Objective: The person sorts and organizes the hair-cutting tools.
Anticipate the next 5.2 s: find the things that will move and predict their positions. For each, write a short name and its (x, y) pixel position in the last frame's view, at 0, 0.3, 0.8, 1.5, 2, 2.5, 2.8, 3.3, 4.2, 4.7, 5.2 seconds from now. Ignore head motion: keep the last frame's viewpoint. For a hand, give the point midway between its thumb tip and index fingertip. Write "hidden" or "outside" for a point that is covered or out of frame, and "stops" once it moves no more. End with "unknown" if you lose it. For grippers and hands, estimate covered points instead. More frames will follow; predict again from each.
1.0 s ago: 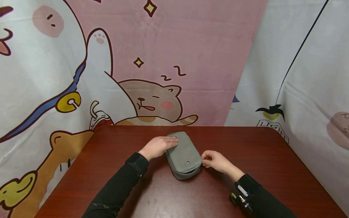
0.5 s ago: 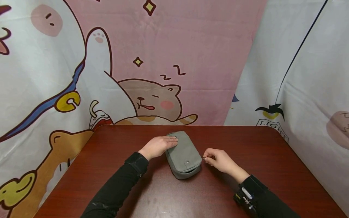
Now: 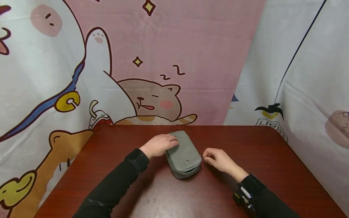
left hand: (176, 147) (178, 151) (182, 153) stops
right hand: (207, 160) (207, 160) (207, 160) (207, 160) (208, 160) (208, 163) (208, 164) (208, 167) (206, 170) stops

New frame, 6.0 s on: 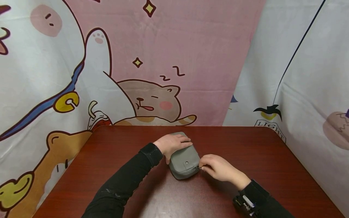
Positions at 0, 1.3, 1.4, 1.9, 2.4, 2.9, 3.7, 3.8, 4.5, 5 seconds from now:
right hand: (202, 169) (196, 173) (195, 173) (190, 177) (190, 177) (198, 174) (209, 160) (209, 159) (209, 154) (209, 154)

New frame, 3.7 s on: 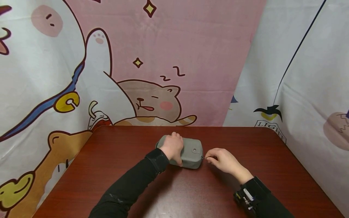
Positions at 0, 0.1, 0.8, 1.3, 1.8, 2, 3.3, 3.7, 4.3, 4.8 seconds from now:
left hand: (182, 153) (182, 153) (183, 155) (183, 151) (179, 150) stops

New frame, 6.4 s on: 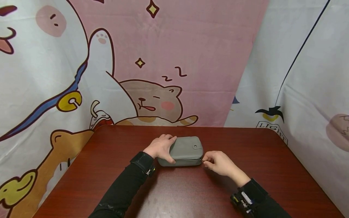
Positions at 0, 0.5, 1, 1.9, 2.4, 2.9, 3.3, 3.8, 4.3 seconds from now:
right hand: (207, 164) (203, 165) (201, 165) (192, 165) (188, 165) (185, 165) (184, 165) stops

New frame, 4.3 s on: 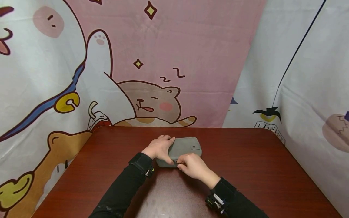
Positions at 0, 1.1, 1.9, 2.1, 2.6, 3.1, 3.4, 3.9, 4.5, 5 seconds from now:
right hand: (179, 166) (184, 155) (184, 150) (184, 150) (184, 149) (184, 150) (183, 150) (183, 150) (184, 151) (188, 150)

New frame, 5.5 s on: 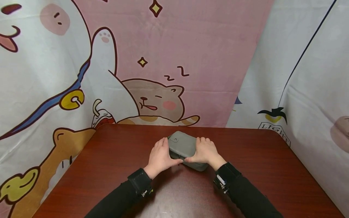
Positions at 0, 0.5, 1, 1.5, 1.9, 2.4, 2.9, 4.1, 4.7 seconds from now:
left hand: (176, 150) (178, 161) (181, 163) (180, 163) (179, 161) (177, 158) (176, 159) (165, 152) (163, 151)

